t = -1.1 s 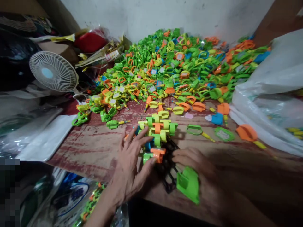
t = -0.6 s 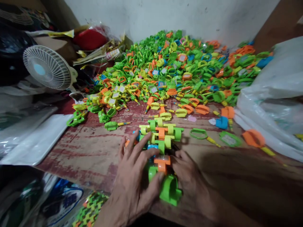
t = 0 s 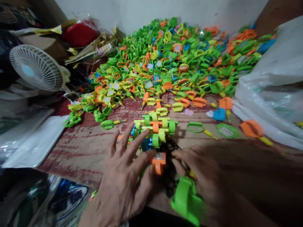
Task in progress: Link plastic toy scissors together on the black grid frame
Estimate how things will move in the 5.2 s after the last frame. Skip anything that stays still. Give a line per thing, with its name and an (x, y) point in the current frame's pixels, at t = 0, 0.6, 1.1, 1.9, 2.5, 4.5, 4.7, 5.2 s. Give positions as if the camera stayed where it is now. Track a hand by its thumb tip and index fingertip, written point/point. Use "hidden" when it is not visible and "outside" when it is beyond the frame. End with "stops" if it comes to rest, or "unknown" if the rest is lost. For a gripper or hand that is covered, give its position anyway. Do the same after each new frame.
green toy scissors: (187, 199) (171, 193) (172, 188) (171, 186) (166, 182) hidden (168, 172) (186, 162)
left hand: (150, 164)/(157, 155) (145, 164)/(156, 154) (155, 157)/(154, 155) (141, 186)/(144, 155) (147, 168)/(144, 154) (158, 162)/(166, 147) (157, 162)/(163, 139) (154, 165)/(155, 138)
right hand: (174, 158)/(167, 158) (167, 154)/(160, 154) (169, 152)/(165, 159) (169, 154)/(162, 152) (161, 166)/(159, 157) unknown

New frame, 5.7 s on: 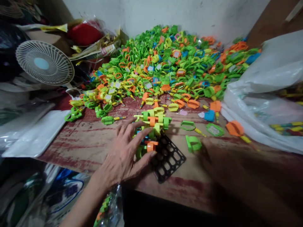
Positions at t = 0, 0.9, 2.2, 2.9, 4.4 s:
green toy scissors: (194, 144) (163, 144) (160, 141) stops
green toy scissors: (188, 126) (188, 126) (195, 125) (171, 141) (163, 138)
left hand: (152, 149)/(154, 130) (156, 143)/(160, 127) (160, 141)/(162, 121) (161, 143)/(161, 122) (151, 134)/(155, 114)
right hand: (194, 148)/(193, 148) (165, 149)/(160, 152) (195, 134)/(194, 136) (173, 145)/(167, 145) (165, 144)/(158, 141)

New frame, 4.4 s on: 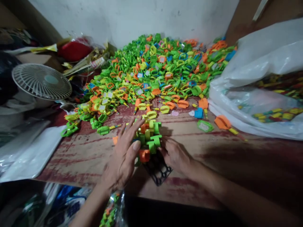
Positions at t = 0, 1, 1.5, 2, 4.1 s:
orange toy scissors: (204, 104) (204, 104) (205, 91) (172, 134) (176, 124)
right hand: (160, 146)/(153, 144) (210, 108)/(208, 113) (199, 106)/(200, 104) (168, 141)/(168, 142) (168, 140)/(171, 145)

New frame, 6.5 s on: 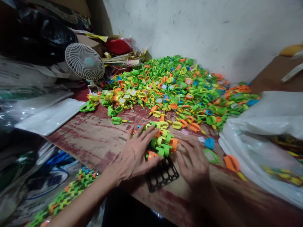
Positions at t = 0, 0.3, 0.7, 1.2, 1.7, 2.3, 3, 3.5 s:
black plastic grid frame: (160, 170) (160, 170) (160, 170) (160, 170) (160, 170) (160, 170) (155, 170) (152, 171)
left hand: (160, 156)/(159, 130) (165, 147)/(169, 132) (170, 146)/(173, 136) (170, 146)/(173, 137) (170, 146)/(173, 137) (150, 124)/(155, 120) (146, 164)/(151, 160) (144, 163)/(151, 164)
right hand: (178, 151)/(178, 141) (178, 148)/(177, 148) (177, 149)/(174, 150) (175, 148)/(172, 150) (168, 153)/(167, 155) (171, 156)/(170, 155) (153, 161)/(150, 154) (149, 161)/(144, 157)

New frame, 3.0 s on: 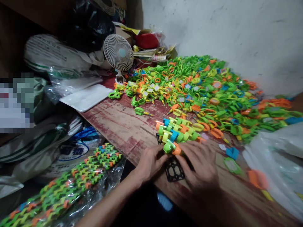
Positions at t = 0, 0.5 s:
right hand: (180, 153)/(178, 147) (176, 153)/(170, 149)

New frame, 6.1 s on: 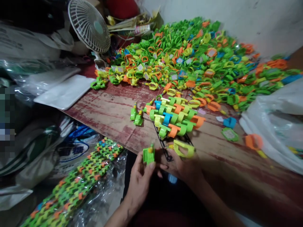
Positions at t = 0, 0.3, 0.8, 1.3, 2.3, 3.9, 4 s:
yellow toy scissors: (183, 149) (176, 150) (168, 143) (172, 139) stops
green toy scissors: (149, 155) (149, 157) (153, 156) (149, 163) (186, 147) (185, 142) (185, 142)
green toy scissors: (139, 119) (139, 119) (139, 119) (139, 119) (139, 119) (136, 114) (136, 112)
left hand: (156, 161)/(155, 151) (155, 162)/(155, 151) (160, 162)/(158, 151) (154, 169)/(150, 158) (167, 144)/(174, 131) (134, 117)/(134, 106) (132, 114)/(134, 105)
right hand: (169, 150)/(164, 149) (168, 154)/(161, 150) (169, 147)/(164, 147) (184, 151)/(177, 149) (179, 145)/(176, 149) unknown

